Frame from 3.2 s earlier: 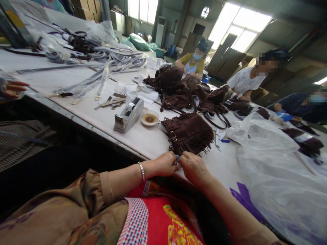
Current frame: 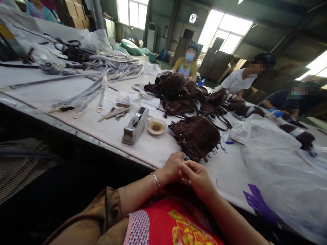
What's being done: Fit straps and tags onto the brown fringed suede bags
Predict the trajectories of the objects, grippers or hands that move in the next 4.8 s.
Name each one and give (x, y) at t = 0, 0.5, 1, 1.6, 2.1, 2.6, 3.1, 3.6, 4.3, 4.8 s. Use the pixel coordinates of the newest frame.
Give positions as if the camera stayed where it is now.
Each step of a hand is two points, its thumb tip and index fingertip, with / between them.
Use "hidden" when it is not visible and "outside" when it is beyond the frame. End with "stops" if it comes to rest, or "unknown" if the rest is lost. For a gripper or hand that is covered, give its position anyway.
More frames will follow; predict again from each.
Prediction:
coiled strap in clear plastic wrap: (185, 159) (192, 164) (191, 162) (189, 162) (194, 165) (204, 170) (207, 172) (216, 174) (250, 183) (250, 183)
brown fringed suede bag: (197, 137) (197, 137) (197, 137) (197, 137) (197, 137) (197, 137) (197, 137) (197, 137) (204, 136) (205, 136)
right hand: (179, 165)/(180, 174) (190, 165)/(193, 173) (187, 164)/(191, 172) (188, 164)/(191, 172) (191, 168)/(192, 173) (199, 167)/(199, 175) (199, 171)/(200, 175) (212, 166)/(210, 172) (204, 154)/(208, 149) (209, 153)/(206, 150)

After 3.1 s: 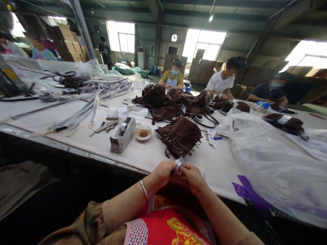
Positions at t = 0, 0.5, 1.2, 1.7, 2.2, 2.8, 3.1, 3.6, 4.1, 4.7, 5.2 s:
coiled strap in clear plastic wrap: (178, 164) (192, 166) (218, 170) stops
brown fringed suede bag: (180, 136) (180, 136) (186, 135) (187, 134) (187, 136) (187, 137) (186, 136) (184, 138) (181, 140) stops
left hand: (180, 164)/(179, 169) (186, 173)/(187, 169) (174, 153)/(176, 148) (181, 151)/(180, 153) (188, 150)/(189, 153) unknown
right hand: (179, 167)/(182, 171) (192, 161)/(193, 167) (186, 151)/(192, 147) (190, 149)/(189, 147) (194, 154)/(191, 157) (185, 155)/(183, 160) (197, 156)/(194, 145) (199, 153)/(198, 144) (201, 158)/(198, 146) (189, 162)/(187, 169) (187, 166)/(188, 174)

